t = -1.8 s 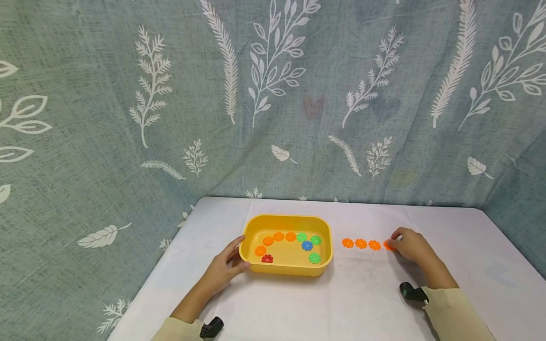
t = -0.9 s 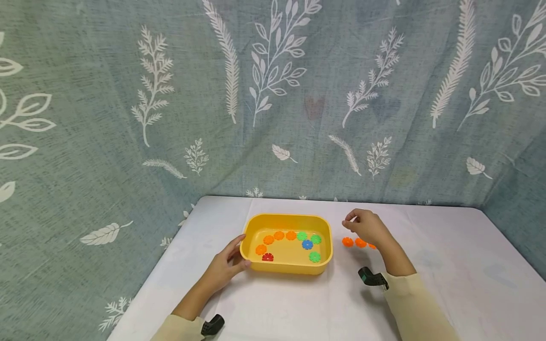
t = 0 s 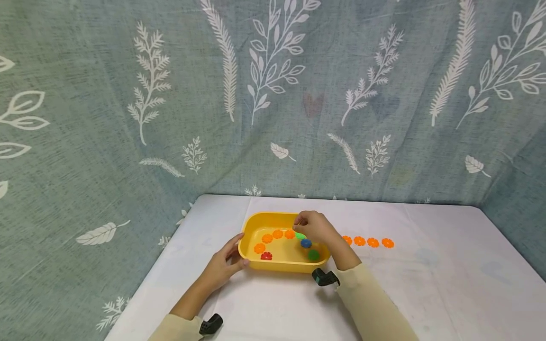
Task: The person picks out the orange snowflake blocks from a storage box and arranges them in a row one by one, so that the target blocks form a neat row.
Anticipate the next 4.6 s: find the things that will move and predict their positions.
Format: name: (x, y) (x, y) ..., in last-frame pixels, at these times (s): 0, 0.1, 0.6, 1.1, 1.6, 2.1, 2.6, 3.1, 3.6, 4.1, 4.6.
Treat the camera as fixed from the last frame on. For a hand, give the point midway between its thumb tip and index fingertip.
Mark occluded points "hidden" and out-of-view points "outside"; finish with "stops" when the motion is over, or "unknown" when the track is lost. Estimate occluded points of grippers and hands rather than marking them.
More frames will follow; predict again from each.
orange snowflake block: (289, 234) (289, 234) (289, 234) (289, 234) (292, 239) (291, 240) (290, 239) (293, 233) (303, 229) (314, 227) (330, 227)
right hand: (284, 227) (281, 228) (273, 231) (275, 236) (281, 238) (282, 240) (278, 240) (281, 235) (290, 230) (301, 227) (317, 226)

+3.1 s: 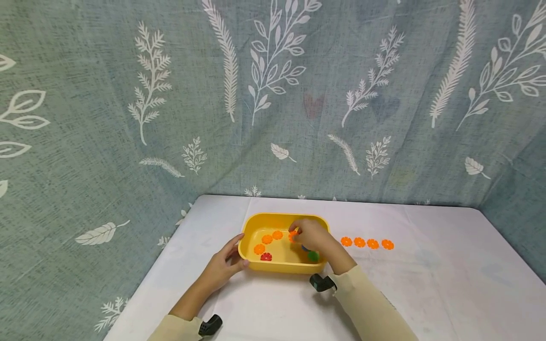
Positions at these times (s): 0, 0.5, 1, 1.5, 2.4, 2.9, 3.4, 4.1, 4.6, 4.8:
orange snowflake block: (293, 234) (303, 229) (314, 228) (330, 228) (365, 233) (380, 235) (395, 238) (401, 242) stops
right hand: (281, 236) (291, 230) (302, 228) (317, 227) (352, 233) (367, 236) (382, 238) (389, 240) stops

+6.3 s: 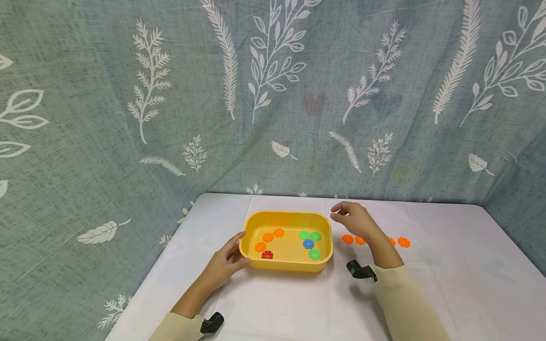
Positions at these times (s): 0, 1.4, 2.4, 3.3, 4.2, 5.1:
orange snowflake block: (260, 247) (260, 247) (261, 249) (265, 248) (279, 235) (312, 227)
right hand: (320, 213) (252, 238) (255, 250) (257, 247) (267, 237) (301, 228)

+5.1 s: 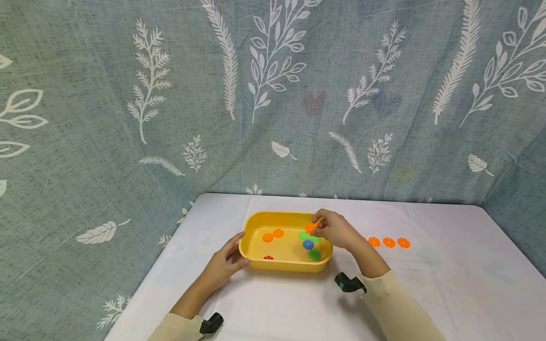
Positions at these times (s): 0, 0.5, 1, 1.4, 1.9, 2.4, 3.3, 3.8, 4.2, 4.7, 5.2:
orange snowflake block: (311, 227) (332, 230) (359, 228) (380, 232) (402, 232) (414, 236) (417, 242) stops
right hand: (301, 228) (322, 228) (348, 227) (370, 233) (392, 233) (405, 237) (409, 241) (409, 243) (406, 239) (385, 226) (354, 216)

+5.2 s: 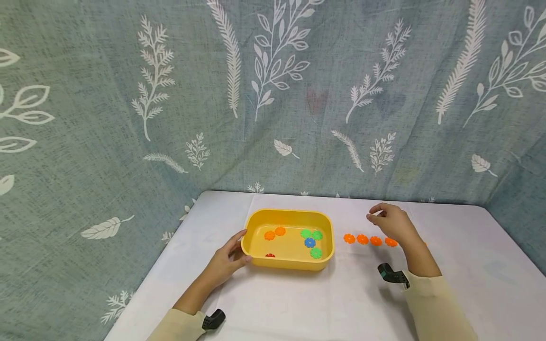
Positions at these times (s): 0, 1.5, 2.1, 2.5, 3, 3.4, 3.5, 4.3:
right hand: (356, 215) (290, 221) (273, 229) (260, 233) (264, 243) stops

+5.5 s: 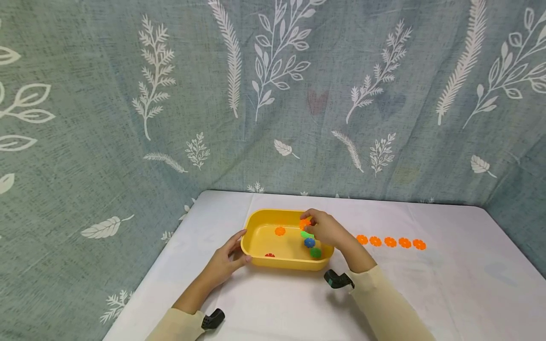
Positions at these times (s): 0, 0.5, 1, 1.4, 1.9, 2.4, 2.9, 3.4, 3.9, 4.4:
orange snowflake block: (305, 224) (320, 222) (337, 223) (346, 224) (356, 225) (370, 225) (382, 225) (398, 227) (417, 233) (430, 238)
right hand: (292, 224) (308, 221) (324, 222) (333, 223) (343, 224) (355, 225) (368, 224) (384, 225) (405, 231) (418, 237)

